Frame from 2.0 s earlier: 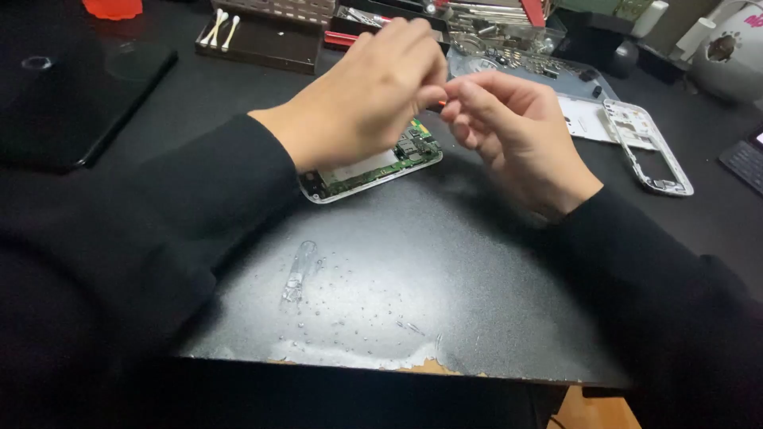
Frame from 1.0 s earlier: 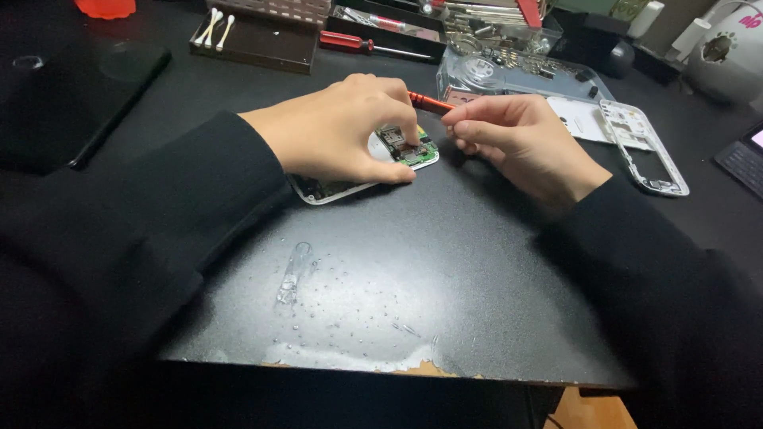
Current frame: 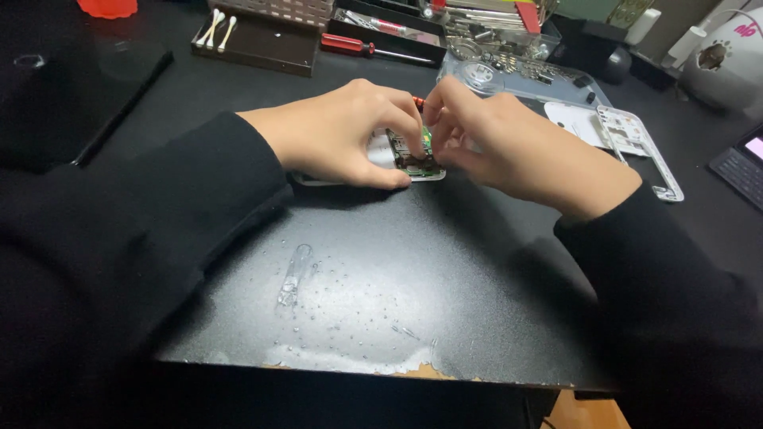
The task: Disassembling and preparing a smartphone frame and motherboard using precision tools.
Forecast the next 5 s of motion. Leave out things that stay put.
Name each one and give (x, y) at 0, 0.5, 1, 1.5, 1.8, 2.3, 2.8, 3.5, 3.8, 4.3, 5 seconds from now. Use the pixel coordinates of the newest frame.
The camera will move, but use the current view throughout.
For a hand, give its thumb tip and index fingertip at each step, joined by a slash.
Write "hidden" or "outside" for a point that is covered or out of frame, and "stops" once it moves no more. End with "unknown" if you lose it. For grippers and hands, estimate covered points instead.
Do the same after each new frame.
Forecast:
red metal precision screwdriver: (421, 104) (421, 104) (421, 104) (421, 104) (421, 104) (421, 104) (421, 104) (421, 104) (421, 104) (421, 104) (435, 121)
left hand: (405, 183)/(416, 167) (407, 184)/(418, 167) (407, 182)/(409, 173) (409, 181)/(411, 172) (407, 181)/(411, 173) (411, 181)/(413, 171) (413, 168)/(408, 156) (339, 108)/(357, 87) (348, 141)/(361, 94) (343, 139)/(356, 88) (412, 139)/(358, 97)
right hand: (451, 154)/(433, 124) (434, 163)/(441, 158) (458, 164)/(434, 165) (450, 178)/(439, 179) (467, 153)/(442, 146) (442, 160)/(446, 176) (447, 144)/(429, 146) (414, 156)/(402, 121) (391, 208)/(405, 94) (406, 168)/(402, 104) (438, 128)/(452, 128)

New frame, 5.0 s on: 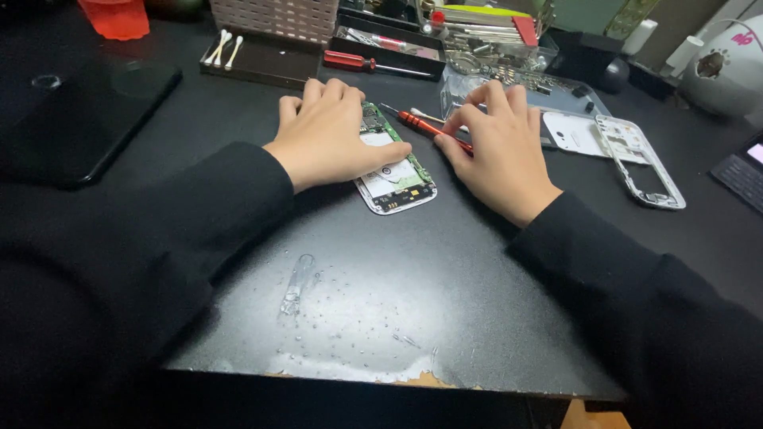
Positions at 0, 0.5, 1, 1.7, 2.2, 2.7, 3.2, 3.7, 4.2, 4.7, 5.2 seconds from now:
opened white smartphone with green motherboard: (384, 162) (392, 162) (399, 163) stops
red metal precision screwdriver: (434, 131) (658, 130) (639, 130) (633, 131) (632, 130) (632, 129) (631, 130) (630, 128) (640, 104) (677, 55) (594, 118)
left hand: (412, 149)/(359, 109) (419, 151)/(380, 102) (429, 160)/(387, 78) (429, 159)/(377, 76) (429, 159)/(377, 76) (430, 159)/(377, 75) (428, 159)/(376, 75) (428, 159)/(376, 75) (428, 157)/(376, 73) (430, 155)/(378, 77) (447, 166)/(360, 115)
right hand: (438, 138)/(452, 138) (657, 62)/(658, 82) (698, 76)/(720, 95) (685, 82)/(707, 97) (686, 79)/(705, 94) (688, 76)/(710, 93) (689, 77)/(711, 92) (690, 77)/(708, 94) (642, 40)/(684, 39) (635, 55)/(627, 88) (562, 142)/(581, 146)

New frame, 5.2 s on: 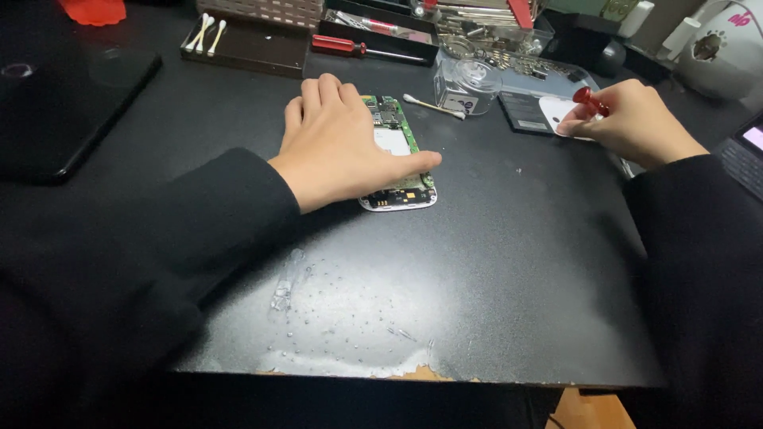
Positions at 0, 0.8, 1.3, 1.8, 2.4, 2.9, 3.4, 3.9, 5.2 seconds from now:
opened white smartphone with green motherboard: (392, 150) (399, 166) (387, 159) (382, 156) (379, 154) (379, 154) (392, 148) stops
red metal precision screwdriver: (593, 104) (602, 98) (608, 107) (593, 113) (590, 81) (562, 110) (548, 130) (539, 144) (526, 149)
left hand: (442, 157)/(351, 105) (425, 193)/(405, 125) (377, 174)/(437, 156) (416, 191)/(410, 158) (416, 189)/(407, 159) (414, 186)/(403, 137) (421, 200)/(407, 114) (425, 197)/(408, 119) (426, 195)/(409, 118)
right hand: (560, 130)/(579, 134) (581, 105)/(590, 118) (573, 122)/(578, 125) (557, 128)/(565, 127) (567, 79)/(566, 84) (498, 111)/(508, 102) (477, 121)/(483, 115) (466, 125)/(470, 116) (469, 122)/(482, 94)

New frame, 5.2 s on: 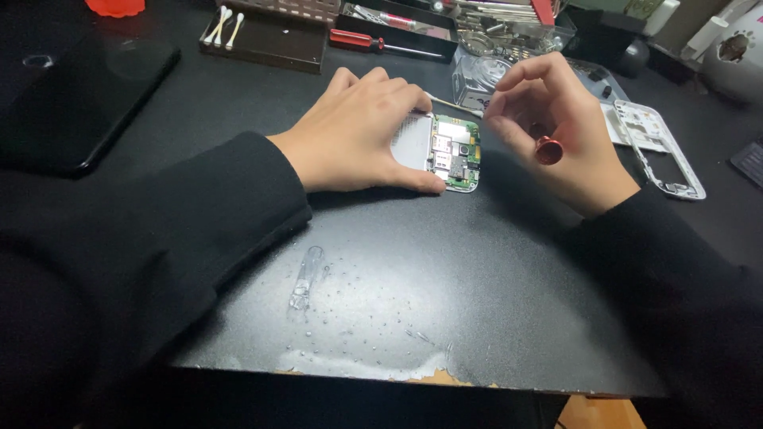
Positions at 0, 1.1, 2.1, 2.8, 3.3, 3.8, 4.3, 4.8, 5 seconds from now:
red metal precision screwdriver: (547, 148) (553, 136) (594, 91) (609, 113) (527, 60) (496, 66) (525, 37) (503, 100) (494, 107)
left hand: (442, 192)/(426, 114) (440, 200)/(424, 98) (441, 197)/(428, 116) (440, 193)/(425, 114) stops
right hand: (488, 119)/(503, 91) (490, 117)/(514, 88) (535, 82)/(558, 63) (584, 126)/(589, 107) (496, 80)/(514, 81) (484, 77)/(503, 83) (502, 51)/(506, 61) (461, 121)/(469, 134) (454, 122)/(460, 132)

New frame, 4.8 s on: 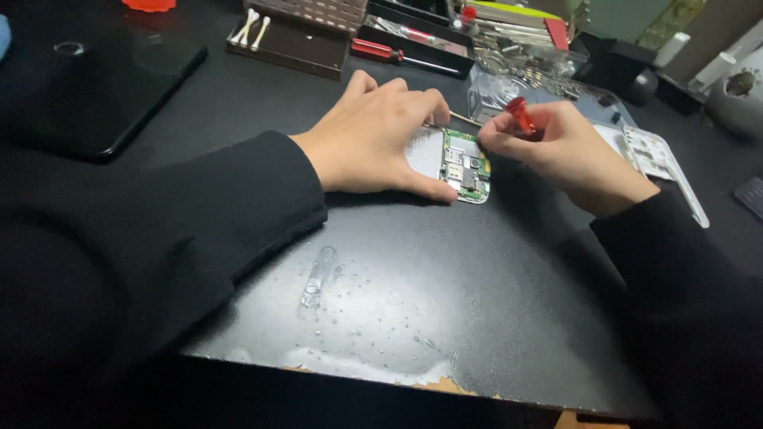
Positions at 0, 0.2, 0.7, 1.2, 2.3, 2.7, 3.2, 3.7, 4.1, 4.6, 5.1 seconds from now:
red metal precision screwdriver: (522, 118) (513, 124) (511, 130) (496, 150) (538, 124) (521, 133) (515, 133) (502, 131) (516, 129) (532, 123) (601, 97)
left hand: (454, 204)/(442, 128) (453, 202)/(441, 127) (452, 203)/(439, 128) (453, 204)/(443, 129) (454, 201)/(445, 126) (455, 201)/(446, 127) (455, 204)/(446, 124) (457, 203)/(450, 122) (458, 205)/(449, 111) (457, 211)/(449, 116) (461, 204)/(448, 148)
right hand: (480, 135)/(486, 149) (473, 136)/(478, 146) (475, 143)/(474, 140) (492, 152)/(489, 141) (515, 121)/(501, 117) (488, 137)/(484, 124) (484, 147)/(475, 133) (486, 142)/(466, 127) (479, 137)/(470, 116) (489, 144)/(481, 123) (654, 55)/(571, 81)

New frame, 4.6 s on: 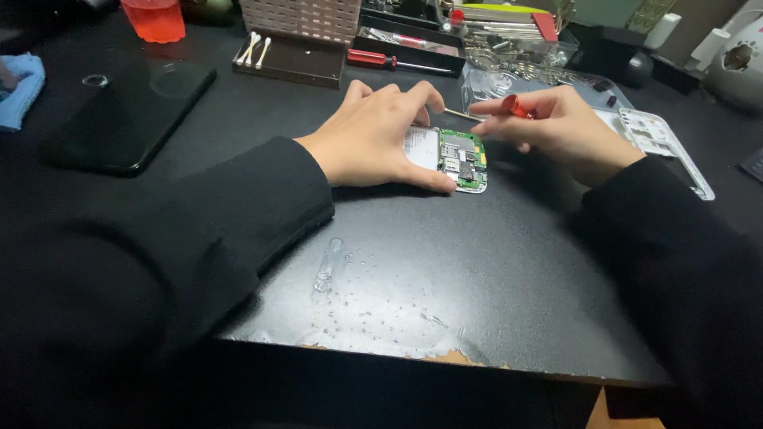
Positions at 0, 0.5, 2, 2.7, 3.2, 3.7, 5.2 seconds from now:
red metal precision screwdriver: (519, 110) (579, 78) (546, 99) (556, 89) (582, 59) (582, 60) (608, 84)
left hand: (452, 196)/(440, 110) (456, 190)/(441, 140) (454, 119)/(465, 129) (469, 113)/(468, 121) (481, 34)/(482, 44) (485, 34)/(484, 45) (484, 81)/(458, 111)
right hand: (479, 133)/(471, 114) (620, 32)/(551, 66) (552, 77)/(535, 97) (562, 67)/(541, 85) (592, 49)/(568, 45) (589, 49)/(567, 48) (624, 73)/(605, 80)

